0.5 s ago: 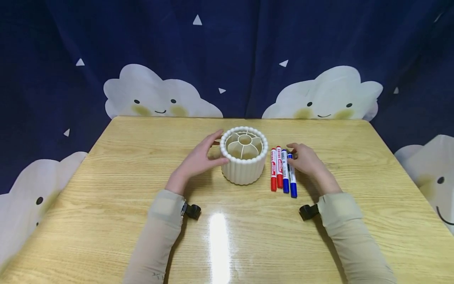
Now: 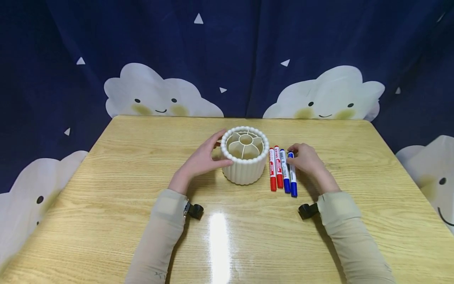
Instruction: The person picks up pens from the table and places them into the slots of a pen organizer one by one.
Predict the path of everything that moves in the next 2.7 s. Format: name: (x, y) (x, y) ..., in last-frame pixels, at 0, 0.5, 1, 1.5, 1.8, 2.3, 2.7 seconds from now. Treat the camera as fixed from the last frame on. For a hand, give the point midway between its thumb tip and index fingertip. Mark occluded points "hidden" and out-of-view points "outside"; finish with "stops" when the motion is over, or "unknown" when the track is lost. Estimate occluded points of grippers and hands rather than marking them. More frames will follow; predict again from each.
blue marker pen: (292, 174) (294, 167) (292, 150) (285, 133) (280, 124) (273, 111) (262, 105)
right hand: (290, 154) (293, 146) (294, 129) (287, 111) (284, 102) (279, 90) (270, 86)

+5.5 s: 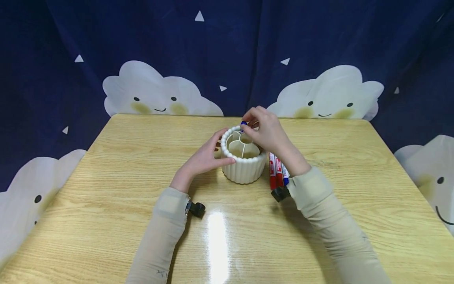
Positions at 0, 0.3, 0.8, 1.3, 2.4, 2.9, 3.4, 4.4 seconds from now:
blue marker pen: (285, 173) (285, 173) (285, 173) (285, 173) (285, 170) (286, 170) (288, 161) (288, 137)
right hand: (245, 124) (257, 121) (274, 127) (281, 138) (282, 151) (285, 150) (287, 140) (289, 116)

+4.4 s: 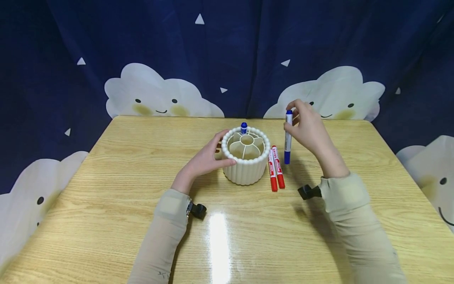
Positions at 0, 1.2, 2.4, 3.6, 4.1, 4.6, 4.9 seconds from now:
blue marker pen: (288, 137) (268, 111) (258, 125) (256, 131) stops
right hand: (290, 117) (269, 89) (259, 114) (262, 124) (279, 123) (278, 138) (277, 145)

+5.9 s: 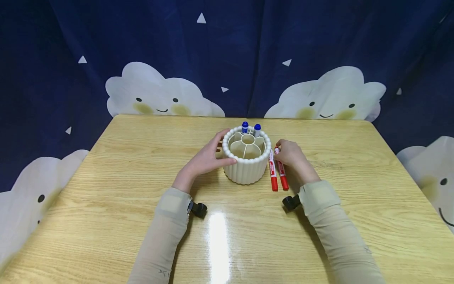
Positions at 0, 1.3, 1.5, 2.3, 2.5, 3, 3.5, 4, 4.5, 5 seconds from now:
red marker pen: (281, 169) (283, 144) (282, 140) (274, 119) (269, 122) (263, 129) (260, 136) (259, 141) (262, 143) (262, 143)
right hand: (278, 151) (283, 124) (283, 118) (280, 97) (275, 102) (266, 116) (262, 128) (260, 135) (278, 125) (275, 140)

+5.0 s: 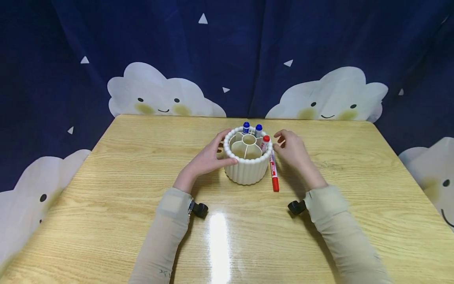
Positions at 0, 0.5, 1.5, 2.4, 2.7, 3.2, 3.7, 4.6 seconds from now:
red marker pen: (274, 170) (274, 172) (284, 169) (287, 154) (287, 145) (276, 132) (263, 130) (254, 145)
right hand: (277, 140) (272, 151) (282, 148) (288, 132) (288, 122) (281, 107) (268, 110) (255, 135)

